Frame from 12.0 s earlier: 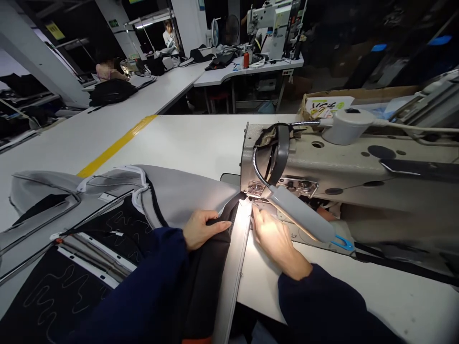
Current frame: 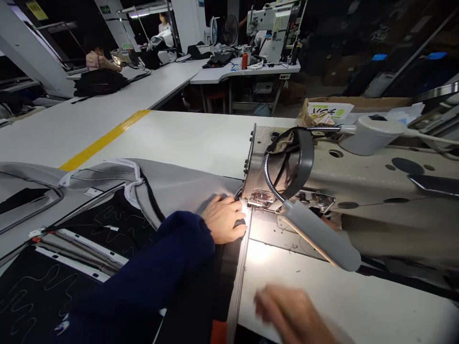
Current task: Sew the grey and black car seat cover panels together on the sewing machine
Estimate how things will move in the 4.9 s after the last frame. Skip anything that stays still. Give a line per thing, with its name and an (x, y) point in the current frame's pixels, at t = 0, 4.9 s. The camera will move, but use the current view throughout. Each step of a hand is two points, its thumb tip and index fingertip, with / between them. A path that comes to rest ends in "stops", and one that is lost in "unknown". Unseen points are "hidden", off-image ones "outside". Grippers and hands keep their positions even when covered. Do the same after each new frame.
grey and black car seat cover: (125, 234) (85, 246)
left hand: (245, 227)/(244, 222) (204, 230)/(208, 232)

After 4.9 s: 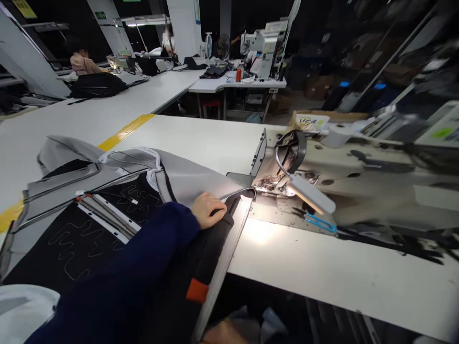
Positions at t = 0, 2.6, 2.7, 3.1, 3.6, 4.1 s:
grey and black car seat cover: (133, 220) hidden hidden hidden hidden (90, 307)

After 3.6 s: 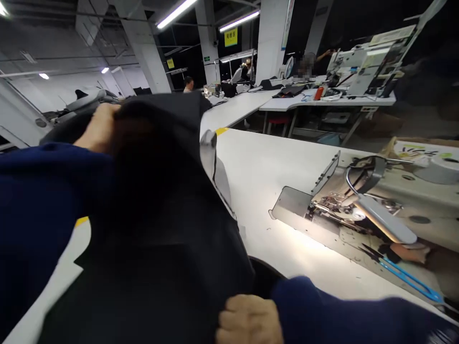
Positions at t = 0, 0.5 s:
grey and black car seat cover: (154, 225) (206, 218)
left hand: (131, 112)/(155, 127) (148, 158)/(189, 166)
right hand: outside (251, 211)/(250, 213)

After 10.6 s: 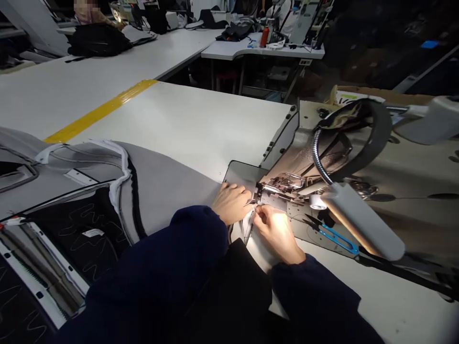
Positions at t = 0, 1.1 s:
grey and black car seat cover: (125, 229) (136, 223)

